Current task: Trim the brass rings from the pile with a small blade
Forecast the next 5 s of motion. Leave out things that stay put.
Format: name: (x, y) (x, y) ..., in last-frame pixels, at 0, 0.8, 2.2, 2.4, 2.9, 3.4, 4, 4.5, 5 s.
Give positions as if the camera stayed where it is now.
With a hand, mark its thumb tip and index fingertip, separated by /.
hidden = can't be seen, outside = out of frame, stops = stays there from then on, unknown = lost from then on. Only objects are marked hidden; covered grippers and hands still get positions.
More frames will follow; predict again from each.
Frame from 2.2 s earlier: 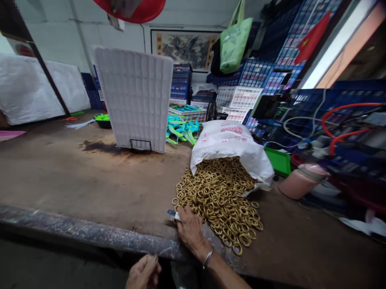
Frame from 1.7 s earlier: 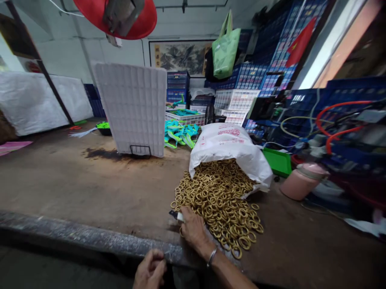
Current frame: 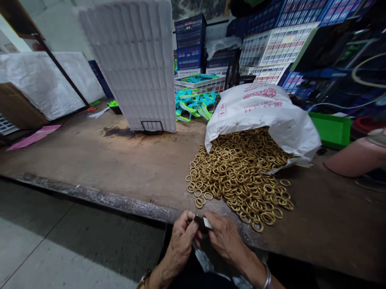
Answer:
small blade with white-wrapped handle: (203, 222) (201, 202) (209, 207) (210, 213) (207, 208) (200, 199) (212, 203) (207, 212) (203, 220)
brass ring: (195, 219) (193, 228) hidden hidden hidden (181, 242) hidden hidden hidden
brass ring: (199, 205) (198, 204) (198, 217) (197, 215) (199, 228) (183, 231) hidden hidden hidden
brass ring: hidden hidden hidden hidden hidden hidden (202, 214) (198, 222) (195, 218)
left hand: (199, 220)/(198, 226) (193, 223)/(194, 226) (197, 214)/(199, 228) (195, 213)/(197, 225) (198, 223)/(200, 236) (186, 219)/(188, 224) (197, 220)/(202, 212) (200, 220)/(199, 233) (199, 215)/(198, 226)
right hand: (213, 228)/(205, 228) (208, 205)/(203, 202) (202, 207)/(202, 216) (207, 214)/(205, 220) (216, 215)/(207, 209) (206, 203)/(203, 198) (204, 210)/(207, 213) (200, 215)/(205, 224) (212, 228)/(205, 228)

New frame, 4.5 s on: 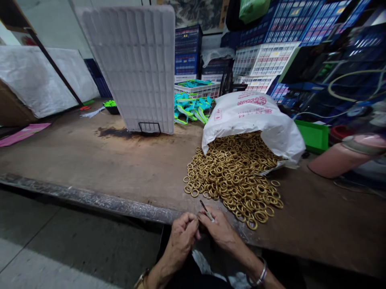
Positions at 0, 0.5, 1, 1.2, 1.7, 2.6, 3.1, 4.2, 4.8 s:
small blade with white-wrapped handle: (206, 211) (201, 220) (200, 207) (204, 199) (210, 209) (207, 208) (209, 213) (198, 197) (208, 200)
brass ring: hidden hidden hidden hidden (206, 208) (197, 215) (198, 215) (192, 223) hidden
left hand: (200, 219)/(199, 232) (198, 214)/(197, 225) (195, 218)/(196, 229) (195, 221)/(198, 232) (187, 214)/(190, 224) (198, 214)/(197, 223) (194, 215)/(194, 223) (192, 215)/(195, 225) (191, 209)/(191, 209)
right hand: (199, 214)/(204, 223) (210, 227)/(204, 227) (210, 212)/(203, 209) (213, 201)/(208, 199) (217, 213)/(209, 206) (201, 209)/(202, 217) (202, 212)/(204, 220) (205, 200)/(199, 197) (202, 202)/(202, 206)

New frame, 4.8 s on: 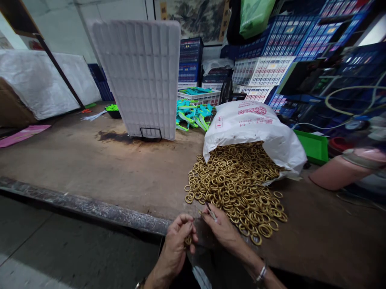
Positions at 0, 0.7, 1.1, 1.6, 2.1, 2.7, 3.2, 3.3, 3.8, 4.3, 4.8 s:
small blade with white-wrapped handle: (210, 211) (212, 213) (211, 214) (206, 224) (205, 214) (186, 200) (208, 206) (215, 205) (221, 212) (215, 219) (210, 226)
brass ring: (202, 214) (199, 222) (202, 224) (201, 221) (209, 230) (187, 226) hidden hidden hidden hidden hidden
brass ring: hidden hidden hidden hidden hidden hidden (200, 209) (207, 213) (211, 221) (212, 222) (206, 223)
left hand: (193, 221)/(193, 221) (200, 221)/(200, 227) (205, 223)/(204, 234) (204, 219)/(201, 227) (208, 229)/(206, 241) (188, 223)/(190, 219) (191, 216)/(188, 217) (197, 214)/(196, 213) (210, 221)/(214, 226) (211, 220)/(211, 233) (212, 221)/(207, 230)
right hand: (204, 214)/(204, 218) (202, 216)/(205, 228) (203, 217)/(206, 223) (214, 230)/(206, 229) (213, 222)/(206, 218) (193, 204)/(188, 198) (206, 208)/(204, 210) (208, 210)/(208, 213) (212, 216)/(213, 224) unknown

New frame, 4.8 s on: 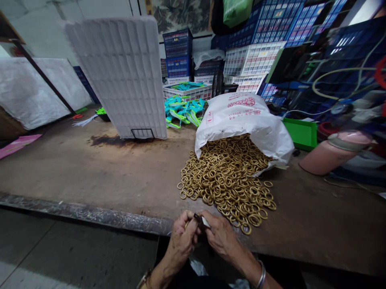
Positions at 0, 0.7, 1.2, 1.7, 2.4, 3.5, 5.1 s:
small blade with white-wrapped handle: (201, 221) (179, 196) (177, 197) (196, 218) (212, 218) (202, 232) (245, 226)
brass ring: (195, 219) (176, 226) hidden hidden hidden hidden hidden
brass ring: hidden hidden hidden (188, 223) (201, 229) (199, 229) hidden
left hand: (199, 217)/(197, 226) (176, 221)/(179, 220) (172, 218)/(175, 220) (187, 219)/(188, 223) (202, 230)/(202, 239) (202, 227)/(200, 239) unknown
right hand: (209, 228)/(200, 227) (187, 200)/(185, 194) (188, 200)/(180, 194) (196, 221)/(190, 221) (203, 222)/(208, 238) (216, 240)/(205, 234) (256, 235)/(249, 227)

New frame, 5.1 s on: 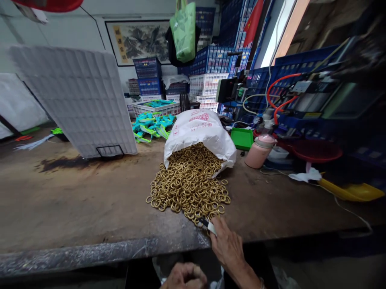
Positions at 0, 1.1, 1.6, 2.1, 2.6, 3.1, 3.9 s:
small blade with white-wrapped handle: (207, 225) (191, 234) (189, 232) (192, 239) (182, 247) (202, 220) (205, 208)
brass ring: hidden (179, 240) (177, 241) (178, 243) (174, 245) (172, 248) hidden
right hand: (216, 230)/(211, 224) (182, 235)/(184, 246) (180, 235)/(182, 245) (184, 239)/(183, 247) (188, 252)/(181, 253) (205, 224)/(201, 219) (200, 205)/(199, 208)

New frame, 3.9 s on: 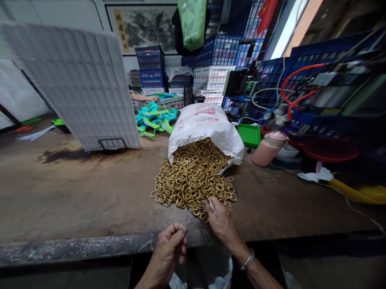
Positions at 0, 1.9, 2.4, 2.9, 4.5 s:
small blade with white-wrapped handle: (212, 206) hidden hidden hidden (211, 223)
brass ring: (205, 218) hidden hidden hidden (200, 262)

